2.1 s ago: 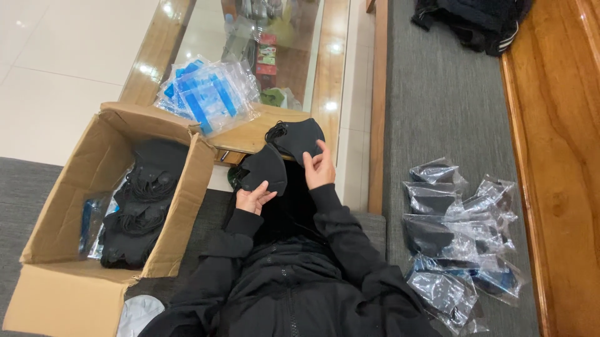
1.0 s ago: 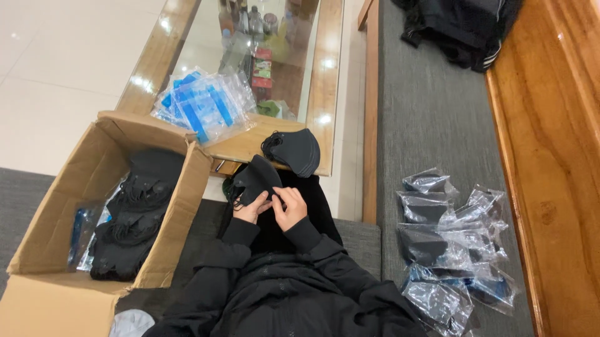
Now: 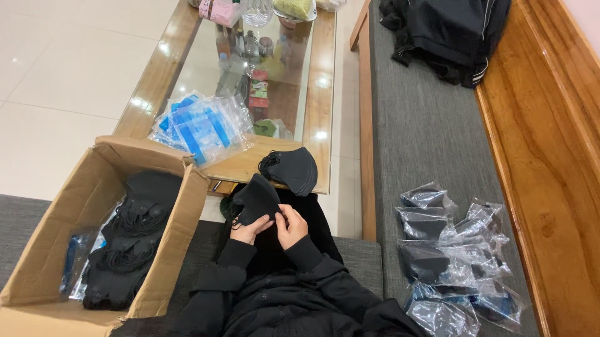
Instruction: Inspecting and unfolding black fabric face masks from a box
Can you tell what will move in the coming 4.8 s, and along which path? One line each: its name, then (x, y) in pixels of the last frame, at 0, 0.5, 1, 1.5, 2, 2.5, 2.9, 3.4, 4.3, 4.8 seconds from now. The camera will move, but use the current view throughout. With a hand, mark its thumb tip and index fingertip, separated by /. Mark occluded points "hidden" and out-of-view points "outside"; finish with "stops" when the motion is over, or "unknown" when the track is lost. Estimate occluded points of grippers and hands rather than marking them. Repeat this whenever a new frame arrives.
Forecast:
black face mask: (257, 198) (254, 199) (273, 189) (293, 168) stops
left hand: (273, 215)/(264, 208) (272, 217)/(264, 208) (262, 214)/(260, 217) (260, 211)/(254, 218) (259, 211)/(254, 218) (261, 211)/(254, 220) (266, 212)/(259, 215) (266, 211)/(261, 211) stops
right hand: (278, 213)/(274, 206) (277, 212)/(276, 207) (289, 193)/(288, 191) (306, 184)/(313, 174) (304, 184)/(314, 165) (304, 184)/(306, 168) (279, 203)/(284, 185) (273, 211)/(276, 189) (266, 215)/(265, 208) (272, 211)/(269, 207)

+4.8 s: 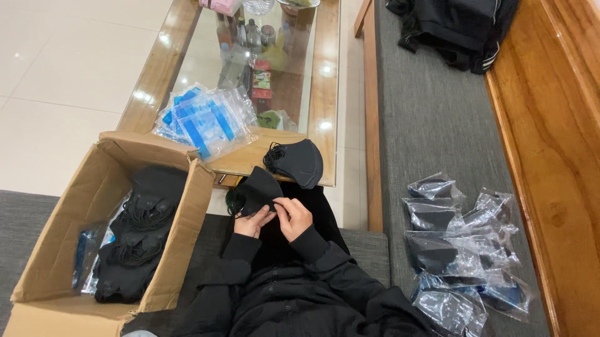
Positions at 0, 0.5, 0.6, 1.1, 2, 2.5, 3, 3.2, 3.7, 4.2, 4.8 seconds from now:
black face mask: (259, 190) (286, 157) (291, 159) (299, 161) (299, 162) (301, 161) (301, 161) (301, 161) (301, 161) hidden hidden
black face mask: hidden (256, 192) (256, 193) (256, 193) (257, 192) (259, 192) (259, 192) (256, 194) (256, 197) (290, 157) (299, 160)
right hand: (277, 204)/(274, 200) (297, 176)/(300, 173) (302, 174)/(307, 169) (308, 176)/(319, 164) (308, 178)/(313, 164) (289, 191)/(285, 186) (278, 202)/(278, 198) (278, 204)/(277, 201) (276, 199)/(275, 196) (303, 171)/(306, 170) (310, 173)/(321, 165)

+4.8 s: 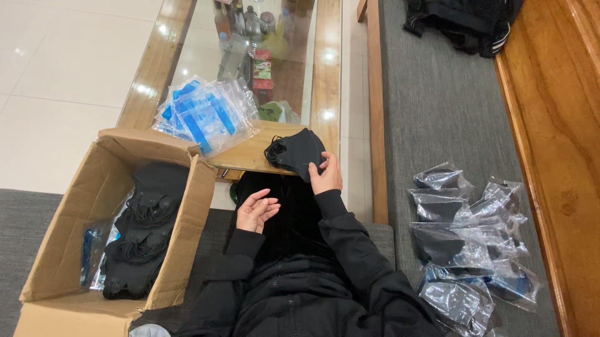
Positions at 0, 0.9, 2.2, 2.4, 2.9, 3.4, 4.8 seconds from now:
left hand: (266, 200)/(267, 190) (275, 185)/(275, 174) (290, 165)/(295, 138) (286, 165)/(295, 139) (287, 164)/(295, 136) stops
right hand: (311, 164)/(323, 155) (298, 164)/(320, 149) (299, 163)/(308, 145) (299, 161)/(305, 146) (299, 161)/(307, 142) stops

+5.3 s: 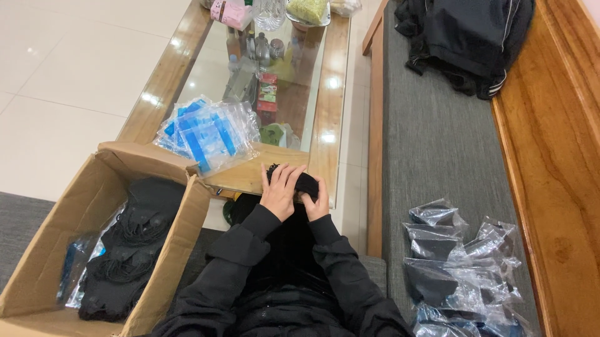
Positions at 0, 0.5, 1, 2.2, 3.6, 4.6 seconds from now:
stack of black face masks: (301, 182) (292, 196) (288, 201) (303, 197) (307, 200) (277, 180)
clear plastic bag with blue print: (217, 137) (217, 137) (217, 137) (217, 136) (234, 151) (230, 151)
left hand: (289, 194)/(304, 166) (296, 194)/(258, 165) (286, 194)/(273, 176) (260, 172)/(244, 156) (258, 160)/(250, 149) (236, 163)/(246, 152)
right hand: (303, 192)/(308, 176) (296, 204)/(300, 189) (290, 207)/(298, 190) (304, 195)/(309, 194) (313, 202)/(317, 200) (276, 180)/(283, 176)

